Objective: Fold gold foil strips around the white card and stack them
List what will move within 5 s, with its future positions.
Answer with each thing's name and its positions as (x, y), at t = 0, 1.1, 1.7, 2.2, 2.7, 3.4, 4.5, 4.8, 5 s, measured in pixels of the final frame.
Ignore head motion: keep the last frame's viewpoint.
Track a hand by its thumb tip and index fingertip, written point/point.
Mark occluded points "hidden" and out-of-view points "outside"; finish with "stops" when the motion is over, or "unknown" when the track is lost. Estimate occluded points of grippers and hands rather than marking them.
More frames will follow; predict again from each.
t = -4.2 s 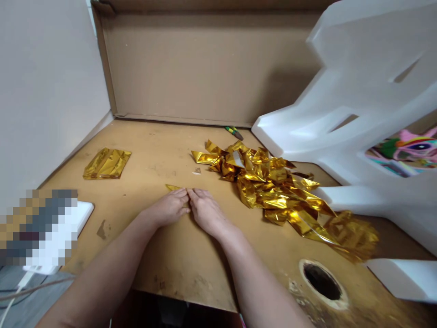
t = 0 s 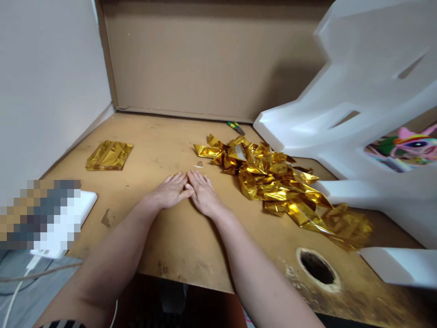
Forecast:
left hand: (192, 190)/(188, 176) (189, 188)/(184, 174) (178, 186)/(180, 173) (188, 184)/(183, 172) (190, 188)/(184, 173) (181, 186)/(181, 174) (175, 182)/(179, 175) (176, 181)/(180, 177) (178, 184)/(180, 176)
right hand: (185, 184)/(186, 173) (186, 188)/(192, 175) (172, 183)/(178, 172) (186, 188)/(192, 175) (186, 189)/(193, 175) (183, 186)/(191, 175) (196, 187)/(193, 179) (200, 185)/(195, 183) (202, 182)/(197, 182)

